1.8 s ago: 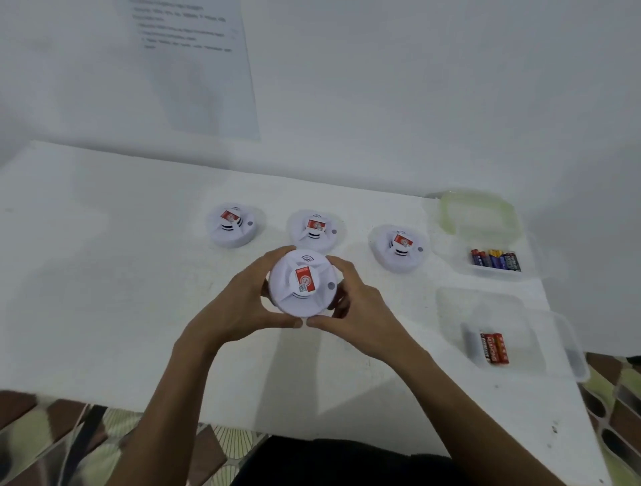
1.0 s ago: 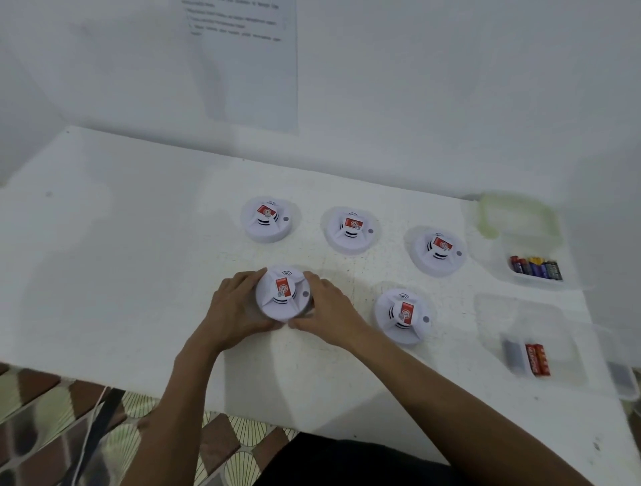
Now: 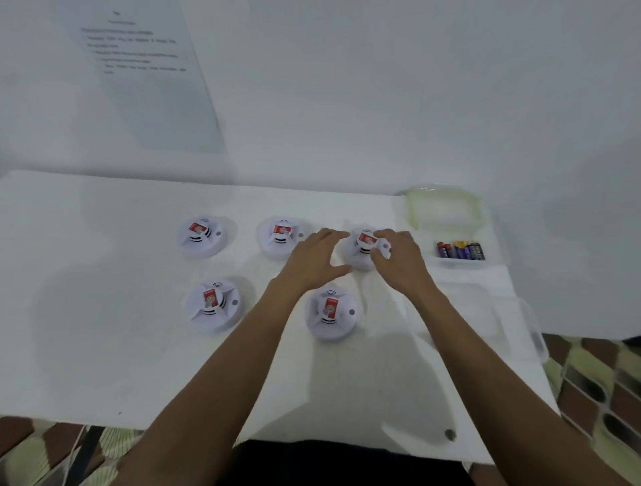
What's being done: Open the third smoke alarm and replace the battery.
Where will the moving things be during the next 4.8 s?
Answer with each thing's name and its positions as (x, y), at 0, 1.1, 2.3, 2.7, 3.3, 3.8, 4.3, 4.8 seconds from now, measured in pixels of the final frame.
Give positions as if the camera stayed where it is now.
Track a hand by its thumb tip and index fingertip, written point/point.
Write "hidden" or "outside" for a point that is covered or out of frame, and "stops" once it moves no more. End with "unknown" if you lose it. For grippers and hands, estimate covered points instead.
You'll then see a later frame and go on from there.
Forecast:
white round smoke alarm: (365, 248) (382, 232) (388, 242) (380, 245) (359, 239) (360, 239) (364, 236) (366, 235)
white plastic mounting plate: hidden (396, 229) (395, 240) (403, 238) (399, 250) (389, 258) hidden hidden
red AA battery: hidden hidden hidden (396, 257) (378, 249) stops
red AA battery: hidden hidden hidden (383, 253) (368, 244) (370, 243) (373, 242) (374, 240)
left hand: (353, 267)/(347, 234) (401, 259)/(382, 201) (412, 265)/(387, 207) (403, 263)/(380, 212) (374, 269)/(354, 208) (379, 267)/(356, 208) (385, 266)/(360, 203) (384, 264)/(363, 203)
right hand: (374, 251)/(372, 245) (411, 227)/(407, 219) (381, 262)/(411, 225) (407, 234)/(414, 232) (390, 243)/(390, 243) (385, 243)/(382, 240) (385, 248)/(390, 245) (385, 244)/(388, 239)

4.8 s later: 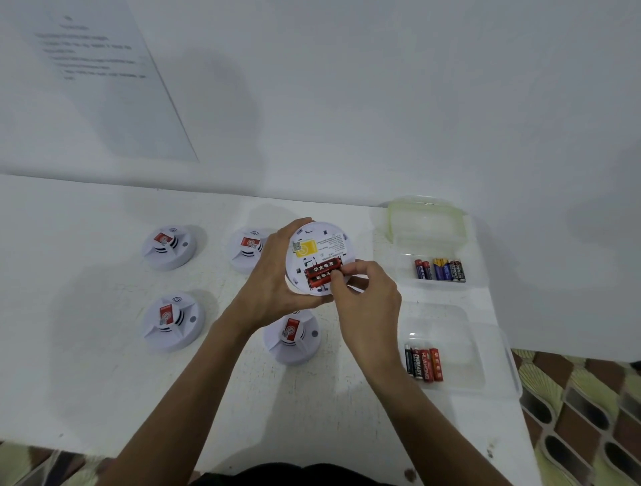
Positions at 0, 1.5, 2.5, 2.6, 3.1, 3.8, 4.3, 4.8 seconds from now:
white round smoke alarm: (319, 259) (320, 263) (326, 270) (326, 271) (325, 280) (320, 275) stops
red AA battery: (322, 278) (433, 325) hidden hidden (447, 367) stops
red AA battery: (324, 267) (325, 273) (333, 282) (329, 285) (361, 291) (413, 301) (456, 363) (456, 369)
left hand: (333, 293)/(312, 225) (334, 299)/(317, 228) (339, 311)/(319, 234) (340, 313)/(322, 235) (334, 314)/(328, 245) (331, 317)/(317, 240) (333, 313)/(320, 237) (332, 312)/(317, 236)
right hand: (336, 270)/(341, 265) (441, 319)/(440, 317) (376, 298)/(369, 294) (352, 288)/(340, 282) (338, 292)/(321, 291) (409, 299)/(421, 290) (451, 354)/(455, 352) (456, 354)/(453, 351)

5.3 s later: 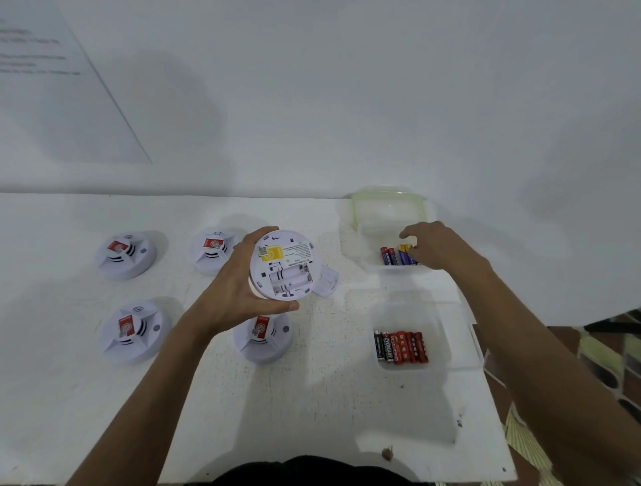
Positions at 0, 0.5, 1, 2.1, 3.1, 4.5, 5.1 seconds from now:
white round smoke alarm: (284, 265) (279, 266) (288, 267) (289, 266) (281, 264) (281, 260) (254, 266)
blue and yellow AA battery: (404, 256) (404, 254) (315, 259) hidden (283, 272) (279, 270) (253, 275)
blue and yellow AA battery: (408, 256) (408, 256) (408, 256) (408, 256) (408, 252) (286, 282) (258, 286)
left hand: (299, 303)/(279, 228) (293, 304)/(274, 231) (303, 303)/(286, 229) (304, 302)/(287, 228) (295, 300)/(278, 228) (297, 287)/(276, 222) (273, 306)/(245, 230)
right hand: (415, 251)/(401, 236) (406, 253)/(404, 247) (324, 259)/(321, 249) (306, 273)/(284, 272) (412, 258)/(410, 247) (304, 283)/(307, 269) (315, 256)/(314, 237)

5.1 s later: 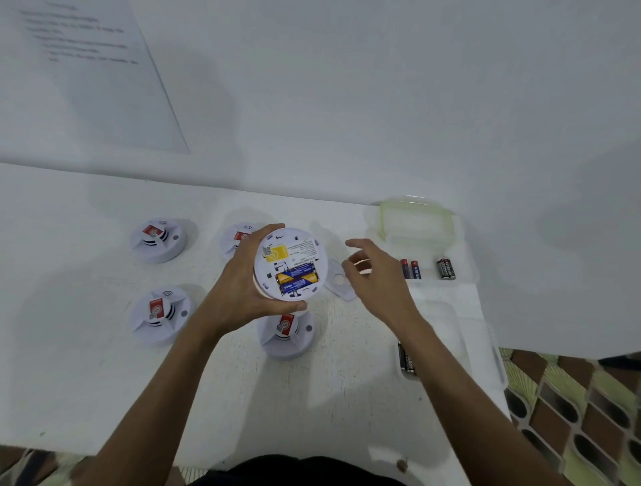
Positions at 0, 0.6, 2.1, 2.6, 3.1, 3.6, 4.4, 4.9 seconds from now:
white round smoke alarm: (290, 264) (286, 267) (295, 268) (292, 265) (293, 269) (301, 262) (307, 274) (310, 274)
white plastic mounting plate: (340, 281) (338, 272) (292, 267) (293, 266) (292, 268) hidden hidden hidden
left hand: (306, 304)/(284, 227) (302, 303)/(281, 232) (295, 297)/(282, 241) (309, 292)/(290, 225) (305, 294)/(282, 236) (321, 292)/(298, 217) (320, 303)/(299, 235) (298, 298)/(293, 243)
right hand: (346, 260)/(347, 241) (339, 269)/(343, 258) (280, 280)/(290, 254) (276, 276)/(290, 250) (277, 273)/(295, 250) (311, 268)/(309, 241) (339, 272)/(329, 241) (341, 273)/(331, 240)

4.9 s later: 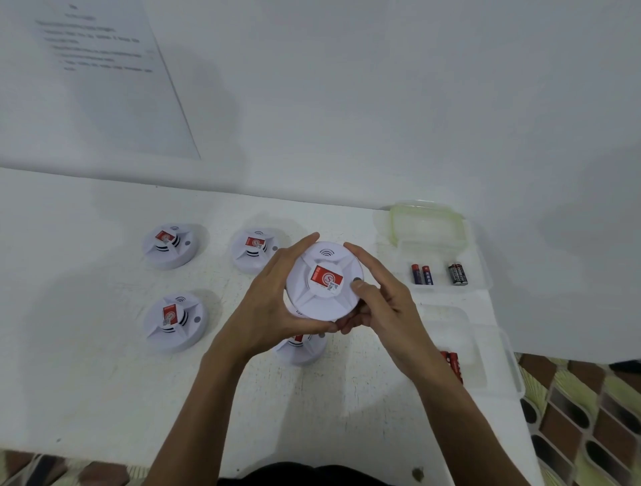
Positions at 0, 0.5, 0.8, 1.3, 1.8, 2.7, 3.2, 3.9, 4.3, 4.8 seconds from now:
white round smoke alarm: (324, 281) (327, 282) (328, 281) (330, 281) (331, 281) (333, 282) (333, 281) (333, 282) (334, 278) (341, 252)
left hand: (313, 305)/(307, 249) (333, 315)/(316, 237) (327, 309)/(321, 238) (330, 318)/(315, 242) (329, 316)/(313, 241) (332, 316)/(316, 241) (332, 315)/(317, 241) (333, 314)/(317, 241) (330, 311)/(309, 247) (337, 276)/(325, 231)
right hand: (357, 280)/(346, 247) (359, 283)/(350, 248) (359, 283)/(351, 248) (344, 307)/(354, 246) (346, 309)/(356, 247) (345, 311)/(357, 247) (345, 310)/(357, 246) (345, 309)/(356, 249) (342, 309)/(359, 247) (337, 277)/(356, 241)

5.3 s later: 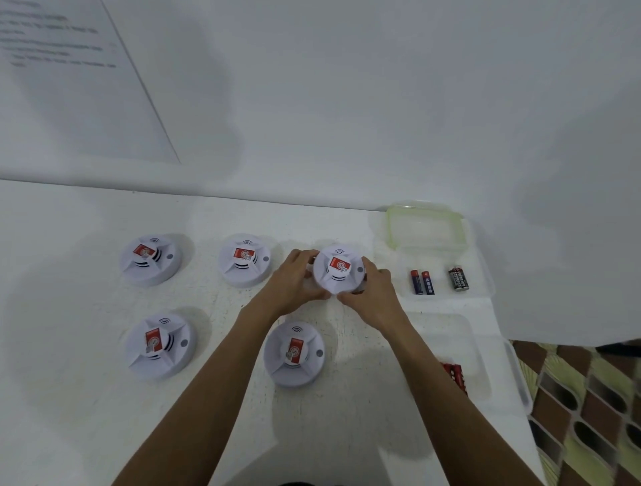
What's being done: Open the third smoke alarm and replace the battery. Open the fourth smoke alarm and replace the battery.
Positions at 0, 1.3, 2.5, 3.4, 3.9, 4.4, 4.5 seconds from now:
white round smoke alarm: (244, 260) (245, 260) (325, 276) (331, 285) (307, 280) (307, 287) (306, 287)
white plastic mounting plate: hidden hidden (328, 272) (323, 292) (387, 276) (357, 326) (355, 325)
left hand: (333, 291)/(322, 256) (260, 289)/(245, 237) (335, 300)/(317, 229) (341, 323)/(322, 236) (320, 322)/(298, 236) (321, 331)/(300, 242) (320, 331)/(299, 244)
right hand: (340, 295)/(350, 268) (269, 274)/(264, 264) (315, 299)/(353, 243) (335, 285)/(346, 279) (399, 280)/(409, 283) (362, 332)/(364, 329) (359, 331)/(359, 325)

